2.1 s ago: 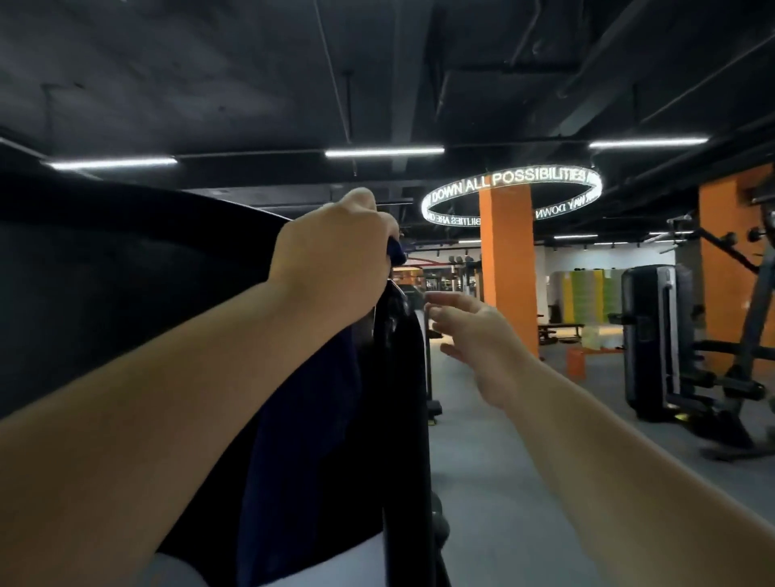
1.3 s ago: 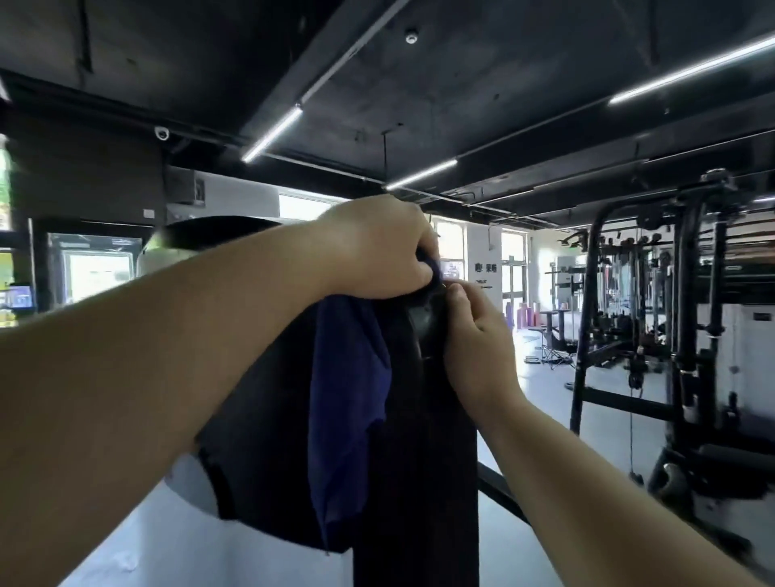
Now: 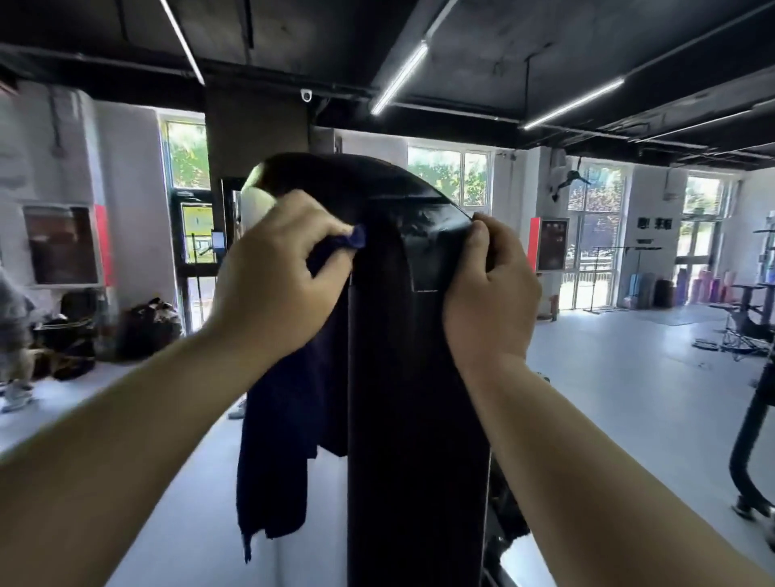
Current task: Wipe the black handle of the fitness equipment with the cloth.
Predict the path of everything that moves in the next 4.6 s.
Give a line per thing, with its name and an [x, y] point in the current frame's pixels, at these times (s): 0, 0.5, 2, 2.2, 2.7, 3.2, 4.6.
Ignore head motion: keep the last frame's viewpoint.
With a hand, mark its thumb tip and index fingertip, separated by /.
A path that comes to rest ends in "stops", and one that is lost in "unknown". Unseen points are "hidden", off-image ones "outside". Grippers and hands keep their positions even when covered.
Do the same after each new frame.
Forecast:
blue cloth: [281, 405] [305, 540] outside outside outside outside outside
left hand: [350, 239]/[346, 232] [340, 376]/[342, 356] [337, 518]/[340, 501] [339, 582]/[339, 565] outside outside outside
right hand: [485, 221]/[470, 205] [421, 343]/[484, 287] [398, 526]/[473, 479] [396, 548]/[473, 499] [396, 586]/[475, 541] outside outside

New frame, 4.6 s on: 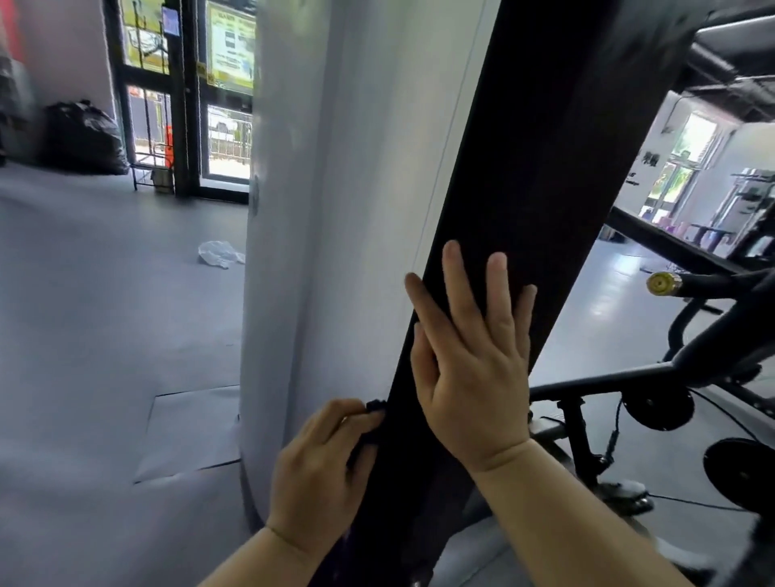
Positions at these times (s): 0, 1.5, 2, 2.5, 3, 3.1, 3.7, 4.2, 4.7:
blue cloth: [361, 448] [367, 457] outside outside outside outside outside outside outside
left hand: [372, 427]/[380, 409] [365, 443]/[376, 425] [347, 520]/[354, 503] [333, 581]/[338, 561] outside/[332, 584] outside outside outside outside
right hand: [427, 319]/[419, 268] [409, 366]/[381, 326] [353, 486]/[341, 440] [341, 536]/[324, 486] [328, 577]/[322, 525] [329, 578]/[321, 529] outside/[278, 553] outside/[294, 549] outside/[299, 550]

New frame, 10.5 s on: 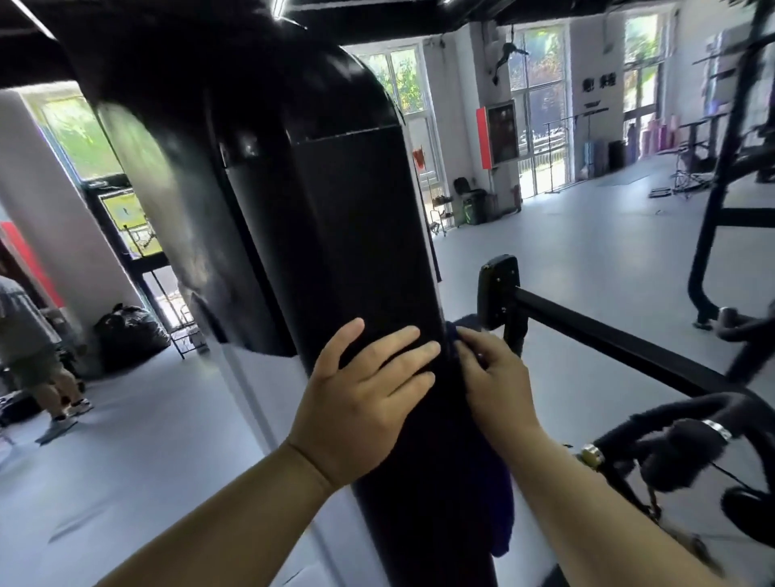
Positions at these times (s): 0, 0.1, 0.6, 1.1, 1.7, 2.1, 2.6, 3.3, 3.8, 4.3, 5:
blue cloth: [490, 466] [496, 481] [496, 481] [511, 488] [513, 535] outside outside outside outside outside outside
left hand: [407, 364]/[419, 366] [408, 371]/[420, 373] [410, 389]/[431, 363] [429, 407]/[425, 366] [446, 475]/[448, 444] [463, 557]/[467, 529] outside outside outside outside outside
right hand: [453, 340]/[445, 326] [457, 359]/[448, 346] [465, 372]/[454, 362] [470, 399]/[458, 396] [481, 438]/[466, 429] [491, 522]/[481, 522] outside/[492, 582] outside outside outside outside

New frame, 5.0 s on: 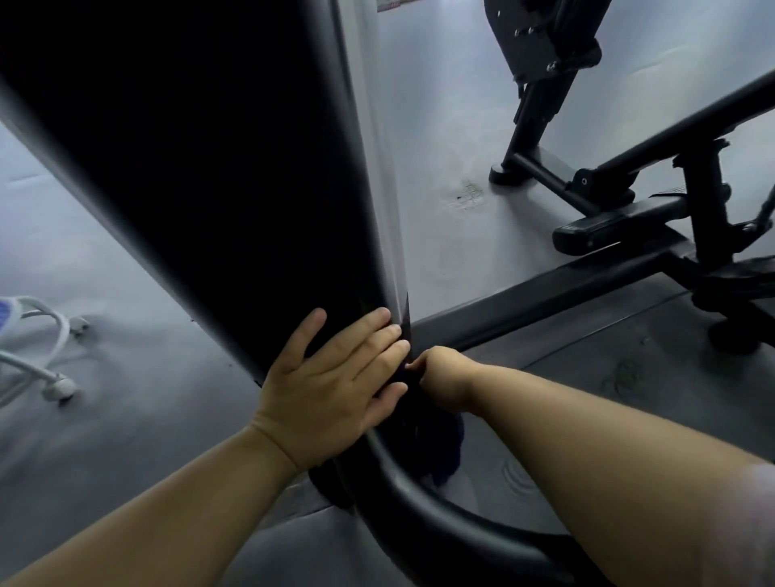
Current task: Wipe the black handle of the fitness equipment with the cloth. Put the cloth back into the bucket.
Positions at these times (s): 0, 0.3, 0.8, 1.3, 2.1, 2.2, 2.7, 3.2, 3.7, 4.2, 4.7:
blue cloth: [441, 433] [450, 399] [436, 400] [443, 341] hidden hidden hidden hidden hidden hidden hidden
left hand: [394, 361]/[390, 327] [392, 359]/[379, 334] [396, 368]/[380, 345] [485, 414]/[399, 313] unknown
right hand: [413, 380]/[408, 387] [433, 354]/[402, 356] [420, 335]/[423, 327] [457, 294]/[464, 269] unknown

